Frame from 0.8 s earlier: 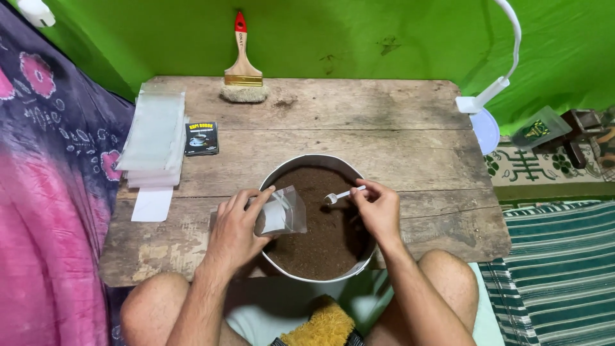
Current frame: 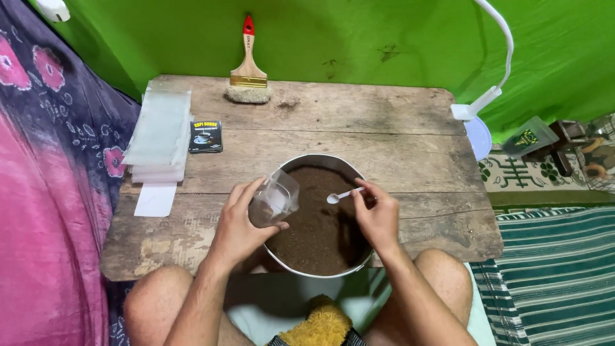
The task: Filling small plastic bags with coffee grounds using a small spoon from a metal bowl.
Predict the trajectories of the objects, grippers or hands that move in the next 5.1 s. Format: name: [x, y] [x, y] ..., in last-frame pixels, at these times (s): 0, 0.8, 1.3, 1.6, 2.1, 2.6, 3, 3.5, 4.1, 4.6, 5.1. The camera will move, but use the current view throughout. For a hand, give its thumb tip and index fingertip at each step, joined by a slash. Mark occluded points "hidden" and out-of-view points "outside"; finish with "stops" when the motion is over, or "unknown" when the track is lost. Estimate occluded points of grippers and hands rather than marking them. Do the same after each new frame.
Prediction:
small clear plastic bag with coffee grounds: [272, 202] [277, 203] [291, 214] [277, 202] [283, 210] [278, 204] [277, 205] [282, 207] [278, 207] [273, 201] [279, 207]
small white plastic spoon: [343, 195] [344, 202] [318, 204] [340, 201] [348, 193] [350, 193] [348, 199] [338, 192] [348, 192] [343, 188] [346, 197]
left hand: [284, 230]/[265, 180] [280, 232]/[268, 181] [278, 239]/[284, 191] [283, 232]/[269, 181] [269, 233]/[273, 187] [282, 234]/[269, 183] [274, 229]/[265, 182] [279, 233]/[271, 185] [266, 230]/[265, 185] [277, 229]/[258, 184] [270, 229]/[267, 185]
right hand: [354, 194]/[356, 181] [356, 200]/[357, 189] [330, 204]/[329, 195] [350, 203]/[347, 192] [362, 192]/[363, 181] [362, 192]/[363, 181] [361, 198]/[360, 189] [354, 192]/[352, 177] [363, 191]/[363, 182] [358, 188]/[357, 176] [359, 195]/[359, 185]

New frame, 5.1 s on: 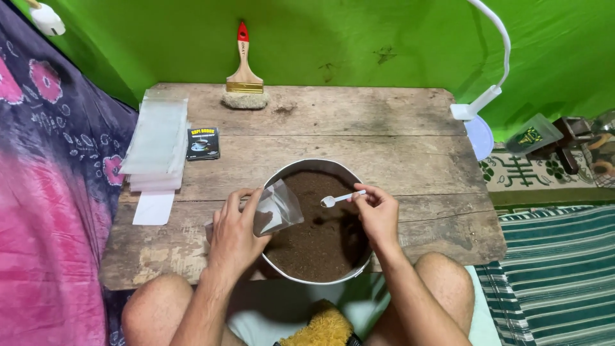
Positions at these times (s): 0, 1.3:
small white plastic spoon: [342, 198] [316, 201]
right hand: [355, 196]/[355, 185] [330, 201]/[327, 188]

